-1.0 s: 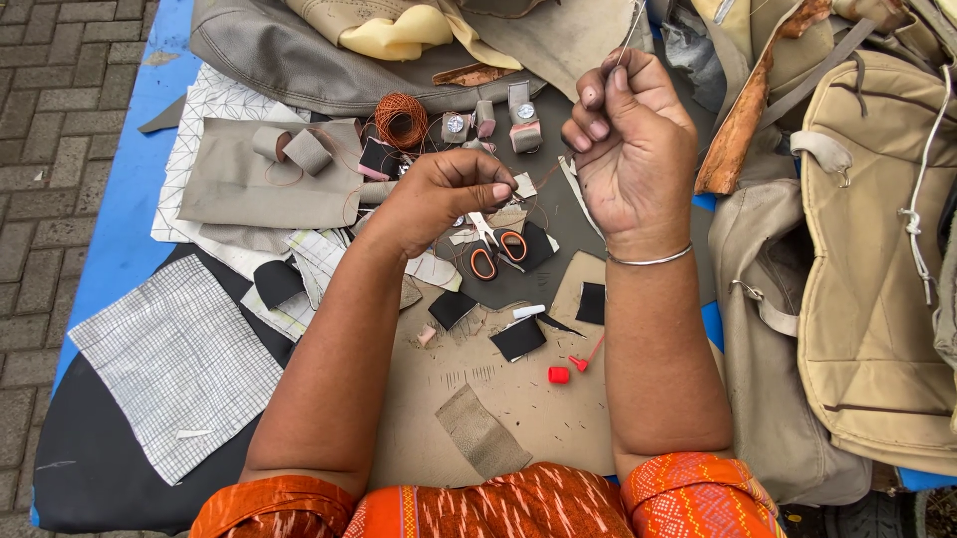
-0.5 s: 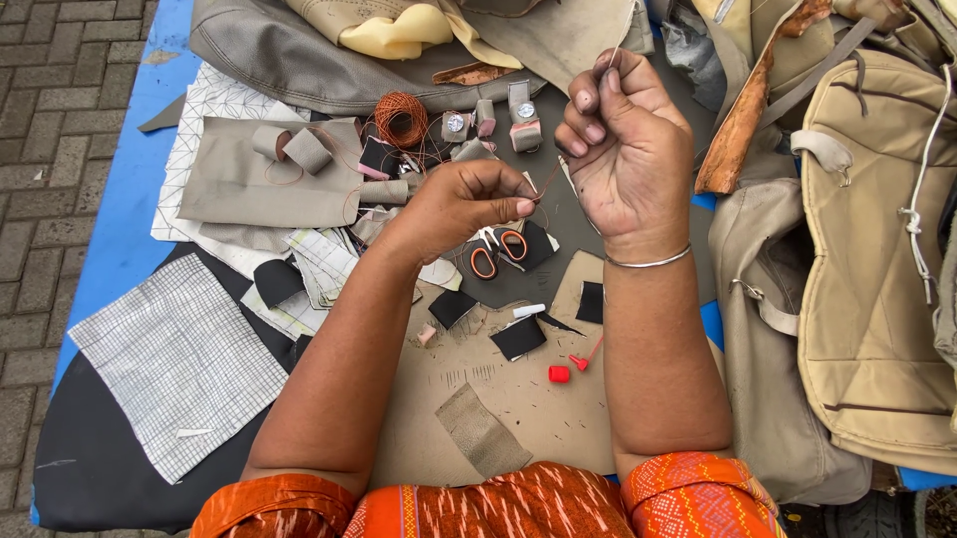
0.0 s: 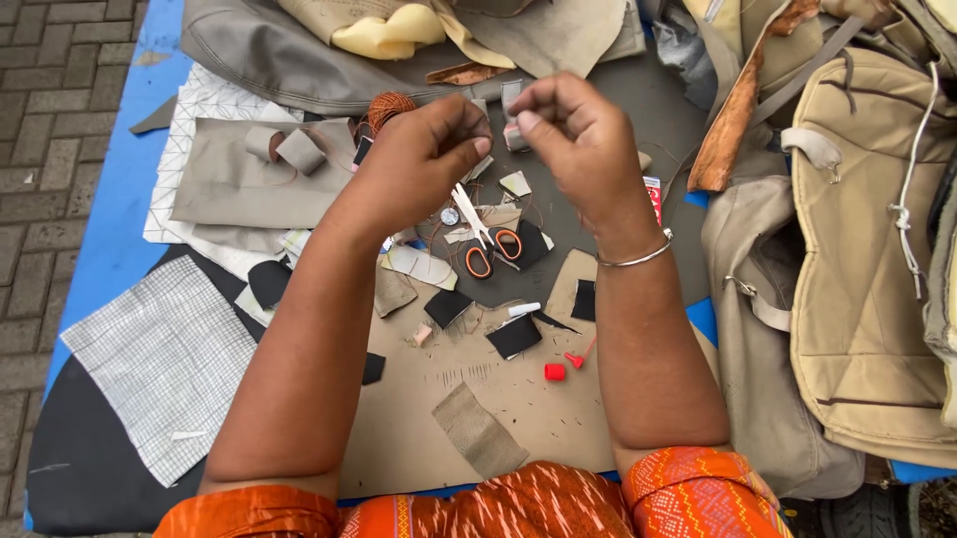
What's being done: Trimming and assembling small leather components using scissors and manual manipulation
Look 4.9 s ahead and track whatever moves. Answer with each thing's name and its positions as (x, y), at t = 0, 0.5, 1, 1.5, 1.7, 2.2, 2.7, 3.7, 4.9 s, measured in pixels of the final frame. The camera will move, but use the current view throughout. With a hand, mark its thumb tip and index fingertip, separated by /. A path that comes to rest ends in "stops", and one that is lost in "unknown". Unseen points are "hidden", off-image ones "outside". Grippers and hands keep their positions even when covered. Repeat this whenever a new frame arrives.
thin orange-brown thread: (501, 138) (507, 132) (484, 166) (495, 156) (497, 154) (486, 146) (479, 145) stops
left hand: (484, 146)/(477, 146) (472, 155)/(477, 154) (480, 165)/(482, 162) (489, 174)/(495, 169) (489, 175)/(495, 170) (465, 142)/(476, 138) (462, 129)/(472, 123) (476, 140)/(468, 149) (468, 157)/(468, 144)
right hand: (524, 114)/(520, 104) (544, 112)/(525, 110) (491, 171)/(499, 169) (503, 139)/(507, 145) (507, 130)/(511, 137) (495, 138)/(496, 146) (486, 147)/(488, 151) (491, 155)/(489, 154) (486, 149)/(484, 147)

